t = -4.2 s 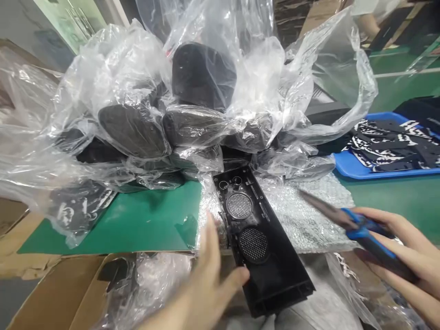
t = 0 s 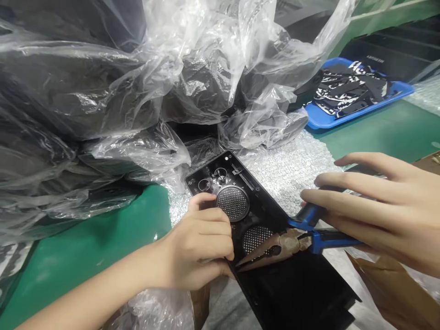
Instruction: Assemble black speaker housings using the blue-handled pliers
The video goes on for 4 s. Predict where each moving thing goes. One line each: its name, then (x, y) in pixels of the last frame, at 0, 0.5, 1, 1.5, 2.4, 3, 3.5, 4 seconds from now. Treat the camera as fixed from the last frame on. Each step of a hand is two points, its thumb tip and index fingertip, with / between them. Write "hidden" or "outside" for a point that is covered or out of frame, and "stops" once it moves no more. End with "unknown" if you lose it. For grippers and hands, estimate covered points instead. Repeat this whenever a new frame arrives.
black speaker housing: (268, 246) (267, 247) (271, 243) (256, 222) (232, 197) stops
left hand: (236, 253)/(225, 267) (237, 261)/(217, 265) (216, 230)/(215, 206) (208, 216)/(188, 227) (175, 190)/(188, 197) (176, 192)/(186, 201) (174, 192)/(187, 201) (170, 193)/(186, 196)

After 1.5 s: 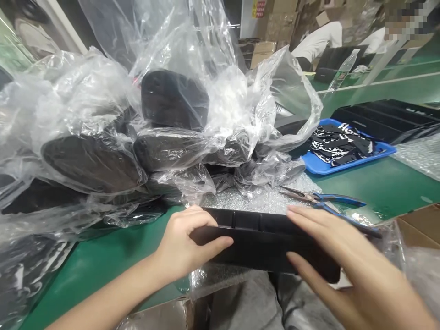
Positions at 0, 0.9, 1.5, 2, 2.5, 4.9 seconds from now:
black speaker housing: (265, 242) (248, 222) (247, 222) (248, 223) (247, 222) hidden
left hand: (230, 235)/(213, 242) (209, 211)/(214, 218) (207, 213)/(212, 221) (206, 213)/(212, 221) (205, 213)/(212, 218) (226, 244)/(233, 237)
right hand: (299, 250)/(291, 220) (231, 217)/(258, 227) (232, 225)/(258, 225) (245, 229)/(258, 226) (242, 218)/(257, 224) unknown

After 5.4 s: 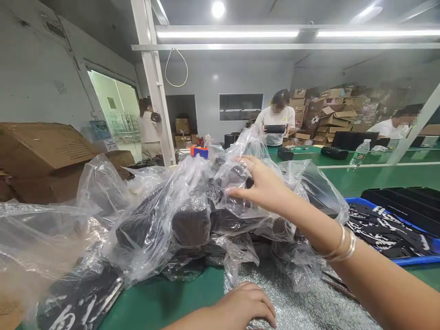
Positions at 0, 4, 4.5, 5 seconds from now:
black speaker housing: (235, 181) outside outside outside
right hand: (224, 196)/(229, 161) outside unknown

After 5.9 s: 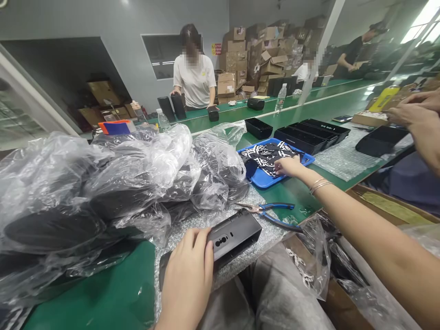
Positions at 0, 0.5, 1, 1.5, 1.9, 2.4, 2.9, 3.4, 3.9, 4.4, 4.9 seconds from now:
black speaker housing: (217, 243) (216, 249) (216, 247) (216, 247) (216, 247) (216, 247) (216, 247) (216, 247) (216, 247) (205, 256) (207, 259)
black rubber button strip: (278, 168) (236, 226) (199, 265) (199, 267) (199, 269) (207, 267) (194, 256) (204, 247) (202, 241) (211, 244) (209, 247)
white adhesive backing paper: hidden hidden hidden hidden hidden hidden (217, 247) (312, 238) hidden hidden hidden
left hand: (205, 242)/(210, 233) (203, 251)/(211, 241) (198, 254)/(199, 260) (201, 258)/(201, 253) (200, 262)/(198, 262) (198, 267)/(199, 266) (198, 259)/(190, 245) (198, 257)/(189, 241) (193, 258)/(189, 241) (179, 262)/(191, 237) (191, 247)/(200, 243)
right hand: (274, 153)/(278, 164) (230, 221)/(239, 224) (199, 258)/(199, 266) (200, 263)/(201, 274) (202, 268)/(204, 280) (214, 255)/(214, 264) (230, 247)/(229, 254) (308, 261)/(311, 243) (197, 244)/(194, 232) (210, 249)/(197, 246) (207, 260)/(196, 247)

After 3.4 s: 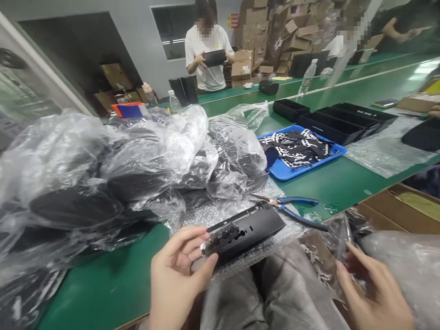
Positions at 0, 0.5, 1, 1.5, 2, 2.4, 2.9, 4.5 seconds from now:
black speaker housing: (237, 235) (237, 235) (221, 245) (223, 248) (228, 240) (228, 241) (230, 241) (235, 254)
black rubber button strip: (221, 238) (220, 232) (227, 234) (225, 237) (227, 230) (227, 228) (230, 235) (241, 251)
left hand: (216, 248)/(206, 231) (211, 249)/(205, 230) (194, 249)/(206, 226) (207, 236)/(215, 232) (211, 233)/(216, 234) (212, 231)/(217, 233) (215, 239)/(219, 240) (230, 267)/(231, 265)
right hand: (335, 261)/(339, 243) (217, 236)/(212, 223) (225, 239)/(212, 235) (223, 251)/(211, 235) (236, 218)/(246, 226) (237, 216)/(247, 225) (242, 222)/(244, 225) (251, 248)/(259, 255)

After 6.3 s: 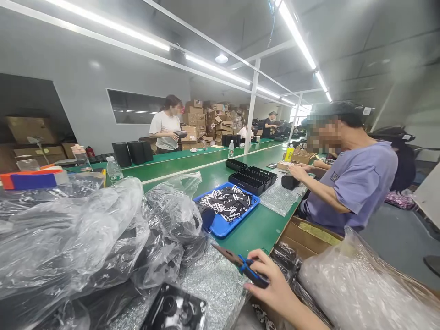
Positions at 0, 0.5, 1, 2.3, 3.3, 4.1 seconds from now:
blue-handled pliers: (244, 266) (235, 283) (222, 308) (204, 319) outside outside

